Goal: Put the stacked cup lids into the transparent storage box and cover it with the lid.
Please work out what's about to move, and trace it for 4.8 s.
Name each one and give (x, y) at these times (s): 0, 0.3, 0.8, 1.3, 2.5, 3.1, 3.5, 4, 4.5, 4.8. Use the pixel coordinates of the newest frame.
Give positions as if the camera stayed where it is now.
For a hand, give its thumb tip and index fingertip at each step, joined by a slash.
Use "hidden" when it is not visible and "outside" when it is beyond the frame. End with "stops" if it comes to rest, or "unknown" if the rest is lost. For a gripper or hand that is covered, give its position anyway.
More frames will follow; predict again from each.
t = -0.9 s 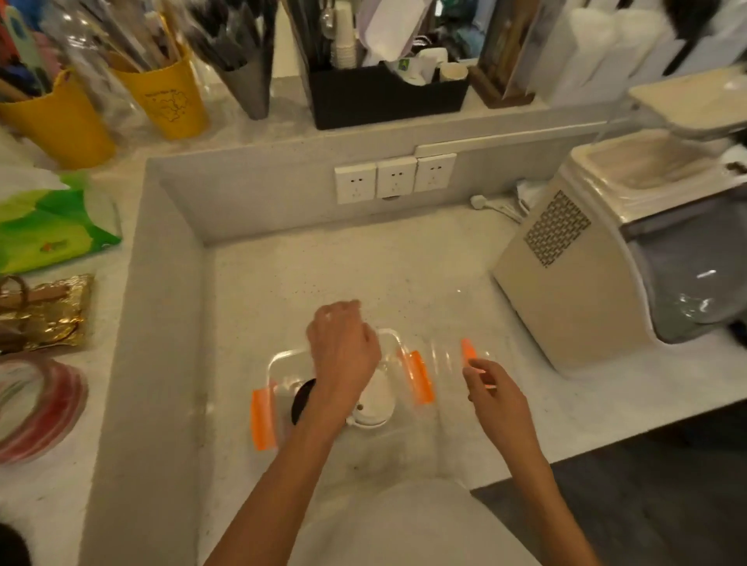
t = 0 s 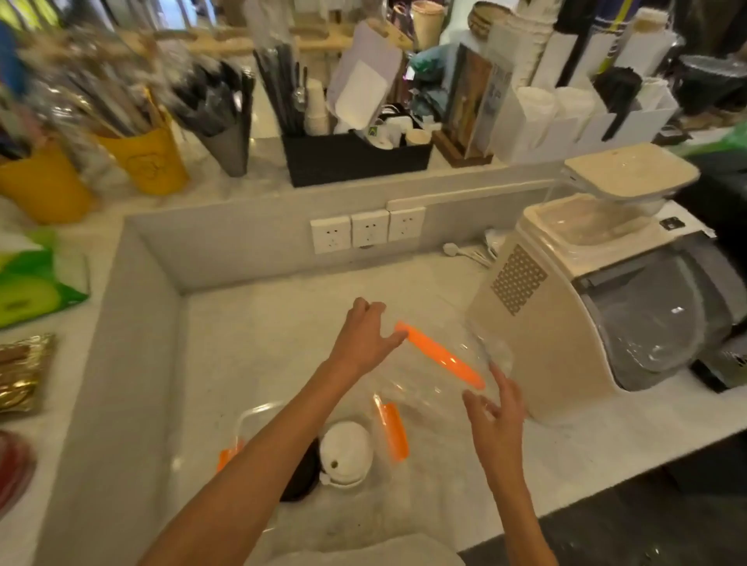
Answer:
clear box lid with orange handle: (440, 357) (328, 338) (308, 440) (310, 444) (312, 445) (315, 442) (314, 442) (311, 442) (290, 389) (262, 300)
transparent storage box with orange latches: (315, 455) (315, 455) (315, 455) (315, 455) (315, 455) (315, 455) (315, 455) (312, 455) (292, 406) (265, 317)
left hand: (405, 329)/(383, 306) (284, 342)/(254, 329) (256, 466)/(241, 463) (261, 470)/(240, 455) (267, 467)/(237, 449) (269, 463)/(233, 449) (269, 463)/(238, 445) (271, 466)/(218, 436) (269, 457)/(249, 411) (233, 343)/(227, 311)
right hand: (465, 392)/(485, 361) (366, 346)/(364, 326) (352, 436)/(342, 417) (358, 441)/(347, 421) (351, 443)/(348, 421) (355, 442)/(390, 394) (355, 437)/(388, 392) (361, 434)/(385, 392) (359, 418)/(354, 382) (302, 327)/(302, 306)

